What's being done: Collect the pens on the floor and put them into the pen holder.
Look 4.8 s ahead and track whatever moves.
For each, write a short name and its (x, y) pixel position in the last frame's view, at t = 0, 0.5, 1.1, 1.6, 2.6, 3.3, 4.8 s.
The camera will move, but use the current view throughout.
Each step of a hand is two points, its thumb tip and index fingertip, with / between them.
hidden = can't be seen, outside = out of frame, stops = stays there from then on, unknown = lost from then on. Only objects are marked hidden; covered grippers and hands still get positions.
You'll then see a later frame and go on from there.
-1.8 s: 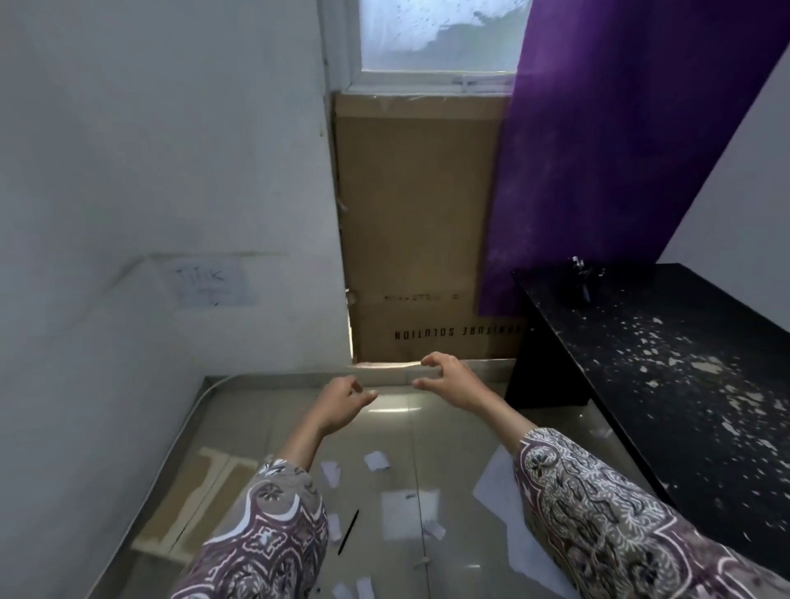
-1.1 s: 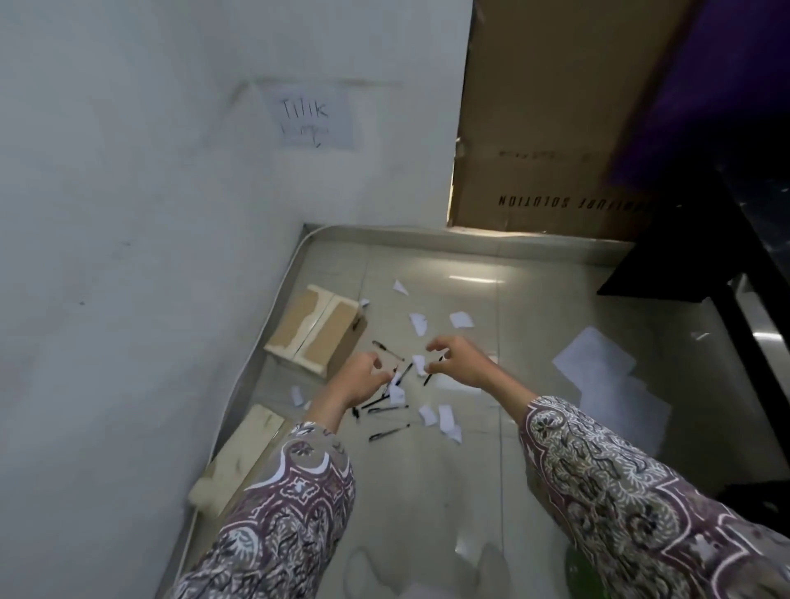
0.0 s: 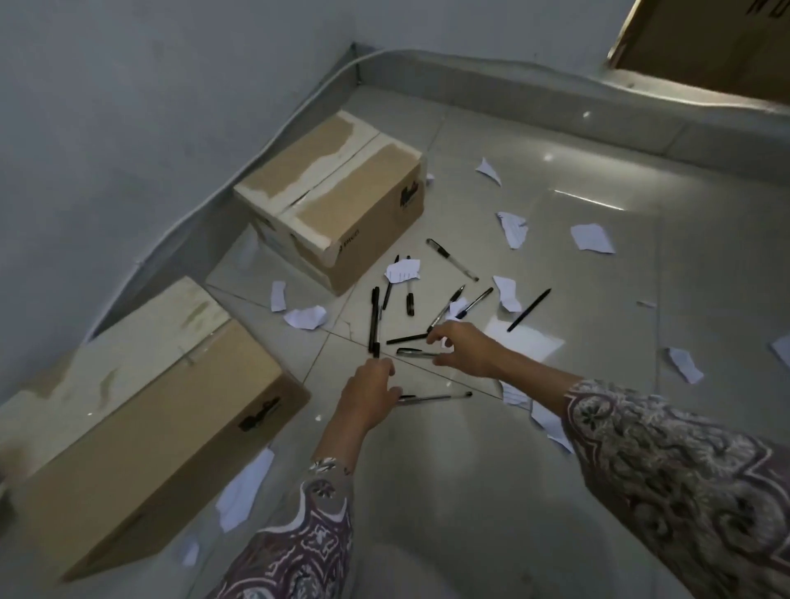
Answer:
clear pen with black cap: (434, 396) (434, 399) (400, 375) (368, 393) (350, 394) (342, 382) (351, 362)
clear pen with black cap: (422, 353) (422, 353) (420, 353) (413, 354) (354, 375) (347, 367) (355, 348)
thick black pen: (374, 317) (374, 317) (374, 317) (374, 317) (374, 317) (369, 320) (396, 315)
black pen with silver tip: (377, 346) (377, 346) (377, 346) (377, 346) (377, 348) (375, 344) (398, 307)
left hand: (400, 383)/(391, 371) (402, 408)/(403, 393) (380, 373)/(378, 369) (350, 358)/(354, 362) (346, 353)/(350, 350) (340, 341)/(343, 338) (351, 320)/(361, 324)
right hand: (431, 360)/(429, 341) (441, 386)/(430, 369) (439, 354)/(433, 342) (424, 359)/(428, 366) (369, 351)/(368, 357) (382, 331)/(385, 337) (389, 313)/(396, 316)

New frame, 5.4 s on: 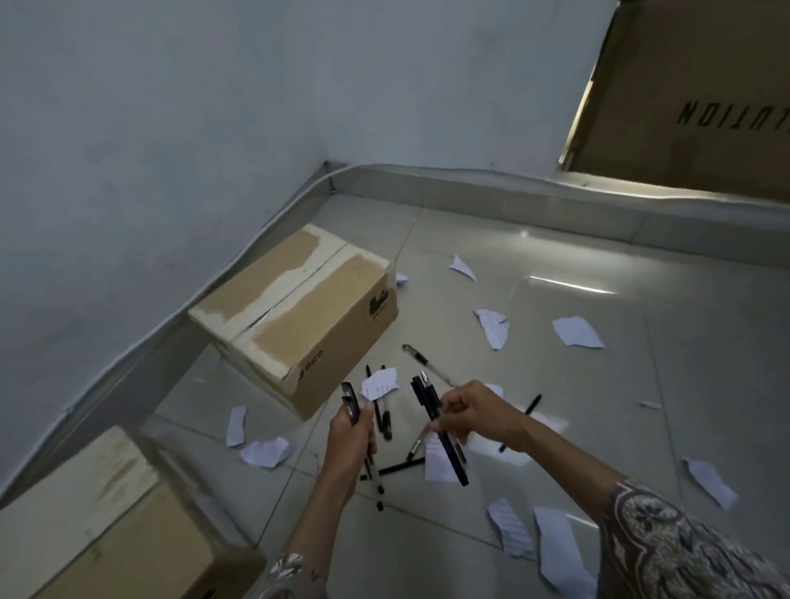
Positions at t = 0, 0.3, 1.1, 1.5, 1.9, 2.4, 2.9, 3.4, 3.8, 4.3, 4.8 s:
clear pen with black cap: (365, 453) (436, 348) hidden hidden hidden hidden hidden hidden hidden hidden hidden
clear pen with black cap: (365, 438) (439, 320) hidden hidden hidden hidden hidden hidden hidden hidden hidden
thick black pen: (441, 431) (568, 366) hidden hidden hidden hidden hidden hidden hidden hidden hidden
black pen with silver tip: (443, 417) (559, 358) hidden hidden hidden hidden hidden hidden hidden hidden hidden
left hand: (371, 402)/(370, 421) (446, 274)/(465, 295) unknown
right hand: (432, 426)/(448, 430) (540, 378)/(553, 379) unknown

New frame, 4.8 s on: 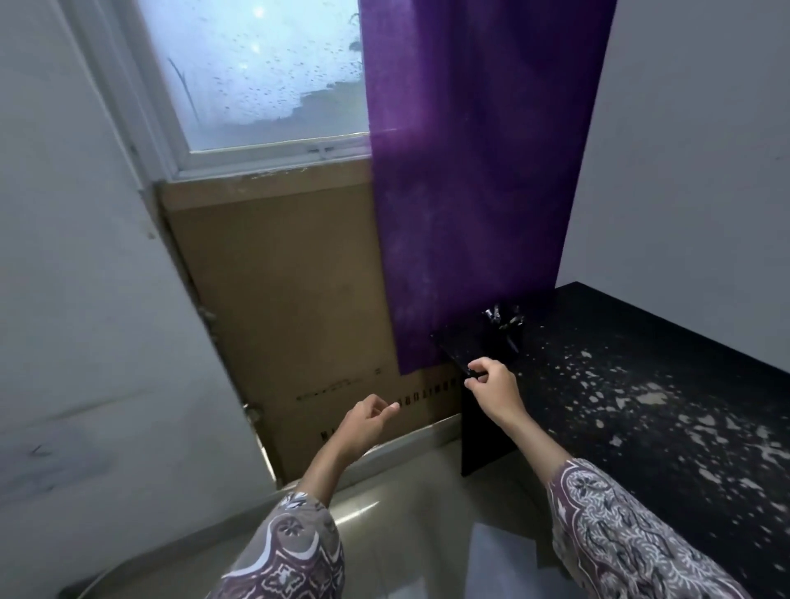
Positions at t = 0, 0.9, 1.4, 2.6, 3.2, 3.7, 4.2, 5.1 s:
left hand: (397, 401)/(392, 410) outside outside outside outside outside outside outside
right hand: (469, 377)/(469, 363) outside outside outside outside outside outside outside

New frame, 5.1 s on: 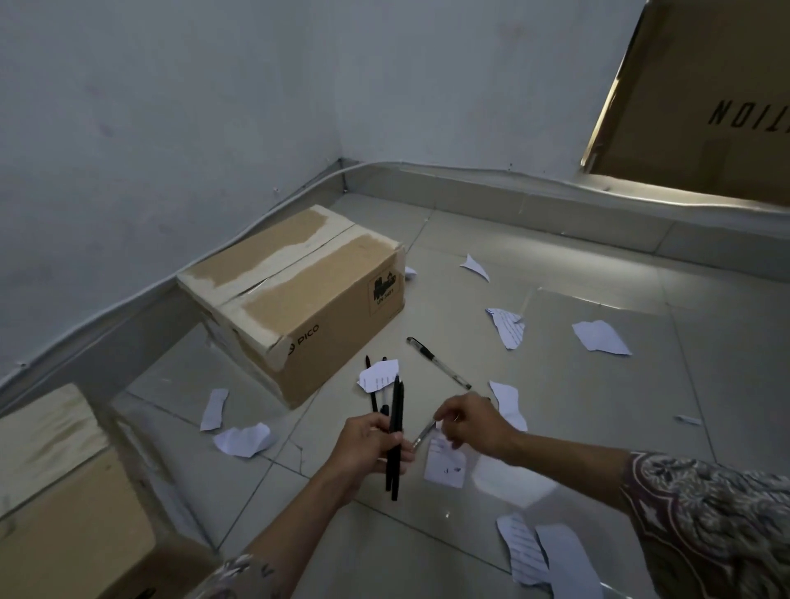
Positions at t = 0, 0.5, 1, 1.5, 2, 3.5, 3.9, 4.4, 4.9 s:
thin black pen: (399, 441) (365, 440) (380, 432) (354, 434) (361, 423) (586, 23) outside hidden hidden
thin black pen: (391, 435) (361, 431) (375, 422) (347, 424) (354, 412) outside hidden hidden hidden
black and clear click pen: (426, 431) (426, 431) (426, 431) (444, 439) (410, 413) outside hidden hidden hidden
black and clear click pen: (462, 425) (457, 428) (453, 408) (449, 399) (418, 374) outside hidden hidden hidden
left hand: (399, 435)/(401, 436) (364, 429)/(372, 428) (379, 421)/(387, 422) (349, 422)/(358, 422) (357, 409)/(369, 410) outside unknown
right hand: (448, 424)/(439, 420) (465, 415)/(457, 418) (448, 406)/(456, 400) (445, 392)/(455, 384) (412, 373)/(417, 380) outside unknown

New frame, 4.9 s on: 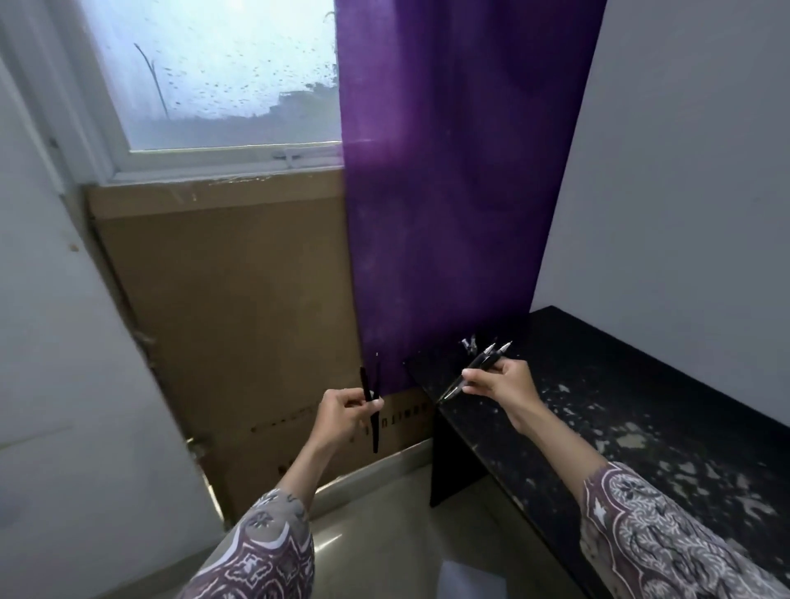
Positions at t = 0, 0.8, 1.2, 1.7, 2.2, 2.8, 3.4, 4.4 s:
thin black pen: (375, 405) (480, 324) hidden hidden hidden hidden hidden hidden
thin black pen: (369, 401) (477, 323) hidden hidden hidden hidden hidden hidden
black and clear click pen: (467, 374) (503, 314) hidden hidden hidden hidden hidden hidden
black and clear click pen: (479, 369) (508, 312) hidden hidden hidden hidden hidden hidden
left hand: (381, 402)/(381, 406) (486, 326)/(490, 324) (483, 336)/(481, 328) (478, 334)/(479, 334) (471, 338)/(462, 326) (383, 423)/(365, 409) outside outside
right hand: (463, 374)/(465, 373) (496, 317)/(498, 317) (491, 329)/(489, 323) (484, 330)/(479, 328) (489, 332)/(489, 326) (426, 395)/(426, 383) outside outside

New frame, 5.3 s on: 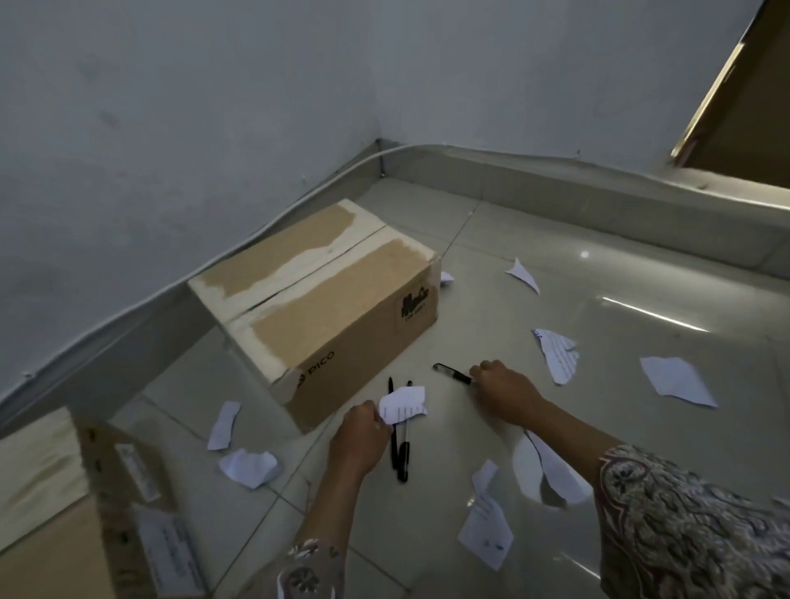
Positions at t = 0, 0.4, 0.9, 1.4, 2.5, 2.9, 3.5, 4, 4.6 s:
clear pen with black cap: (467, 378) (468, 380) (449, 368) (428, 401) (419, 402) (462, 366) (483, 313) (650, 119) hidden
thin black pen: (393, 424) (392, 421) (366, 403) (395, 434) (372, 386) (407, 359) (470, 310) (648, 78) hidden
clear pen with black cap: (405, 437) (405, 437) (405, 437) (405, 437) (411, 407) (453, 368) (474, 316) (622, 144) hidden
left hand: (385, 423)/(379, 429) (391, 424)/(383, 426) (353, 429)/(346, 420) (402, 471)/(389, 464) (388, 413)/(390, 398) (421, 373)/(428, 379) (475, 309)/(488, 319) (647, 121)/(672, 124) unknown
right hand: (482, 380)/(479, 376) (477, 388)/(483, 387) (455, 375)/(461, 384) (437, 404)/(432, 398) (427, 402)/(421, 400) (471, 381)/(472, 397) (474, 306)/(467, 306) (632, 111)/(638, 112) unknown

